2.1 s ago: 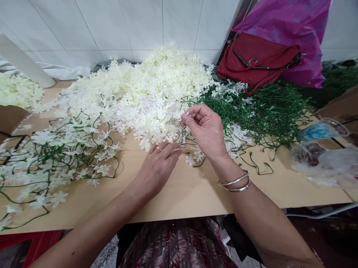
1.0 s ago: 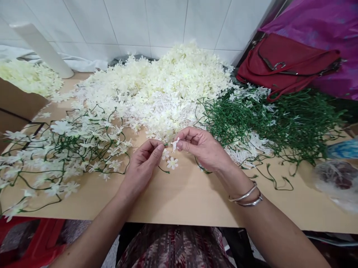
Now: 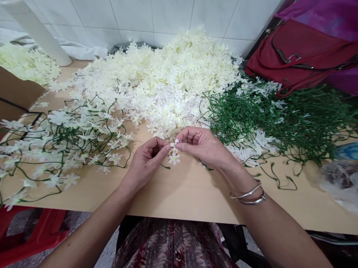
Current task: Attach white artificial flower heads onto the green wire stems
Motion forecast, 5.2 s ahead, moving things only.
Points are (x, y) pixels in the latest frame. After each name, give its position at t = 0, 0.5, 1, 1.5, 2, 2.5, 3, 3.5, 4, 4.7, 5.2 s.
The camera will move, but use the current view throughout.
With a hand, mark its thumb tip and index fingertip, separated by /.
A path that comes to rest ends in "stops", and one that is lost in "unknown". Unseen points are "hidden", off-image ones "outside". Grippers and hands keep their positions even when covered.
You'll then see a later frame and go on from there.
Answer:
green wire stem: (162, 165) (163, 165) (163, 166) (164, 166) (165, 166) (168, 161) (165, 159) (164, 173) stops
white flower head: (175, 144) (173, 144) (173, 145) (171, 141) (173, 141) (173, 144) (169, 139) (179, 155) (188, 168) stops
white flower head: (175, 159) (175, 159) (175, 159) (175, 159) (175, 159) (175, 159) (175, 159) (171, 151) (174, 146) (161, 139) (164, 139)
left hand: (172, 145)/(170, 151) (171, 144)/(168, 151) (170, 146)/(169, 152) (168, 143)/(168, 150) (169, 144)/(169, 150) (170, 146)/(170, 153) (166, 139)/(164, 148) (167, 146)/(165, 155) (173, 149)/(172, 146) (161, 135)/(159, 136) (165, 136)/(162, 139)
right hand: (172, 146)/(177, 144) (170, 149)/(176, 144) (171, 147)/(176, 144) (169, 144)/(173, 141) (172, 144)/(176, 143) (171, 147)/(177, 146) (170, 142)/(172, 139) (179, 156)/(179, 157) (178, 146)/(178, 146) (181, 134)/(180, 139) (172, 136)/(172, 139)

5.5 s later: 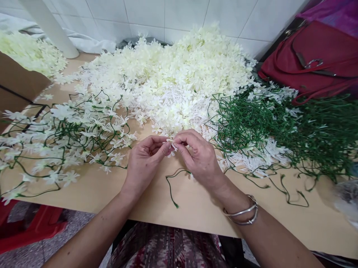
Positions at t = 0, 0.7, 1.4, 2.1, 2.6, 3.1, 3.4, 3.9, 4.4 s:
green wire stem: (167, 178) (167, 178) (167, 178) (168, 175) (167, 169) (170, 165) (171, 167) (168, 173) (166, 174)
white flower head: (191, 176) (191, 176) (191, 176) (186, 177) (183, 170) (184, 159) (187, 167) (184, 183) (183, 181)
white flower head: (172, 144) (172, 144) (194, 132) (185, 150) (178, 146) (182, 145) (183, 147) (180, 150) (175, 151)
left hand: (176, 142)/(169, 141) (171, 144)/(172, 142) (172, 199)/(187, 199) (175, 148)/(175, 146) (175, 147)/(172, 149) (166, 146)/(174, 142) (174, 148)/(173, 146) (177, 149)/(175, 152) (174, 149)/(172, 153)
right hand: (177, 142)/(174, 147) (178, 145)/(175, 138) (192, 133)/(195, 133) (180, 149)/(182, 148) (176, 151)/(175, 145) (181, 142)/(183, 144) (182, 143)/(185, 143) (178, 146)/(182, 147) (175, 149)/(176, 149)

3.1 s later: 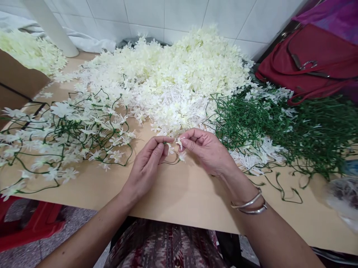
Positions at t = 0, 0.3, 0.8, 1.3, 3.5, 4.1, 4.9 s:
green wire stem: (168, 162) (169, 164) (166, 170) (165, 172) hidden hidden hidden
white flower head: (182, 156) (185, 164) (181, 180) (181, 178) hidden hidden hidden
white flower head: (180, 142) (181, 144) (178, 147) (173, 149) hidden hidden hidden
left hand: (164, 143)/(173, 140) (172, 145)/(171, 144) (175, 147)/(173, 150) (172, 147)/(171, 151) (157, 143)/(156, 136) (167, 151)/(167, 151) (184, 142)/(181, 141)
right hand: (179, 140)/(181, 142) (180, 140)/(183, 141) (176, 143)/(180, 144) (173, 147)/(174, 146) (190, 130)/(190, 128) (209, 117)/(212, 122) (202, 139)/(198, 143)

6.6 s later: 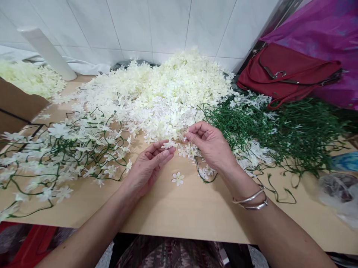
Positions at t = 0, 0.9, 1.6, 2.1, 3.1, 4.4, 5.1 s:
white flower head: (170, 144) (170, 147) (167, 147) (170, 148) (197, 128) hidden (185, 144)
white flower head: (178, 179) (178, 179) (178, 179) (178, 179) (178, 179) (176, 202) hidden
green wire stem: hidden hidden hidden hidden hidden (137, 125) (164, 164)
left hand: (169, 148)/(166, 142) (172, 148)/(169, 146) (170, 147)/(167, 150) (171, 149)/(169, 150) (175, 148)/(178, 140) (142, 130)/(140, 124) (173, 141)/(172, 143)
right hand: (183, 134)/(188, 134) (175, 145)/(175, 152) (172, 146)/(171, 150) (170, 147)/(171, 149) (196, 125)/(200, 128) (177, 203)/(176, 195) (183, 146)/(185, 142)

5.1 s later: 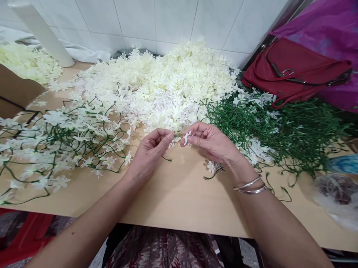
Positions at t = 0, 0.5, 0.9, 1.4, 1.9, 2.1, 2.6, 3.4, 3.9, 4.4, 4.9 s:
white flower head: (186, 138) (183, 138) (179, 138) (179, 141) (178, 139) (177, 135) (178, 139) (178, 140) (191, 160) stops
green wire stem: (164, 157) (169, 156) (167, 157) (164, 160) (166, 159) (164, 157) (165, 158) (164, 160) (171, 178) (164, 166) (164, 166)
white flower head: hidden hidden hidden hidden hidden hidden hidden hidden (192, 139) (183, 139) (172, 137)
left hand: (175, 134)/(173, 137) (179, 137)/(177, 141) (179, 138)/(176, 144) (178, 138)/(176, 144) (179, 137)/(176, 142) (176, 135)/(175, 140) (177, 136)/(176, 143) (180, 137)/(176, 145) (184, 157)/(185, 159) (180, 144)/(182, 135) (174, 135)/(167, 139)
right hand: (185, 140)/(186, 136) (181, 140)/(185, 138) (177, 142)/(181, 140) (176, 143)/(182, 142) (176, 141)/(181, 139) (178, 137)/(179, 133) (177, 141)/(182, 139) (177, 141)/(181, 139) (189, 141)/(191, 138) (186, 137)/(186, 138) (191, 136)/(190, 138)

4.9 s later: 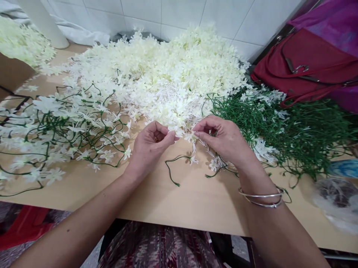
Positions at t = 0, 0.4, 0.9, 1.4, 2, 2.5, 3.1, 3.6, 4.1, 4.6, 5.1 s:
white flower head: (194, 159) (194, 159) (194, 159) (194, 159) (194, 159) (194, 159) (194, 159) (194, 159) (178, 180) stops
green wire stem: (167, 162) (167, 162) (167, 162) (167, 162) (167, 162) (167, 162) (167, 162) (183, 162) (159, 175) stops
white flower head: (175, 132) (173, 130) (172, 128) (170, 127) (171, 127) (179, 130) (193, 120) (199, 119) (172, 146) (170, 149) (167, 148)
left hand: (178, 131)/(170, 135) (176, 127)/(173, 129) (173, 124)/(172, 125) (171, 122)/(170, 125) (171, 124)/(171, 124) (177, 132)/(179, 129) (187, 147)/(187, 143) (185, 180)/(183, 185) (166, 144)/(164, 151) (168, 148)/(166, 154) (166, 147)/(164, 152)
right hand: (195, 132)/(194, 134) (190, 129)/(189, 132) (187, 125)/(186, 128) (196, 119)/(195, 122) (183, 129)/(179, 131) (178, 132)/(186, 124) (192, 119)/(195, 122) (196, 115)/(200, 117) (170, 146)/(174, 146) (168, 149)/(173, 148) (164, 148)/(169, 147)

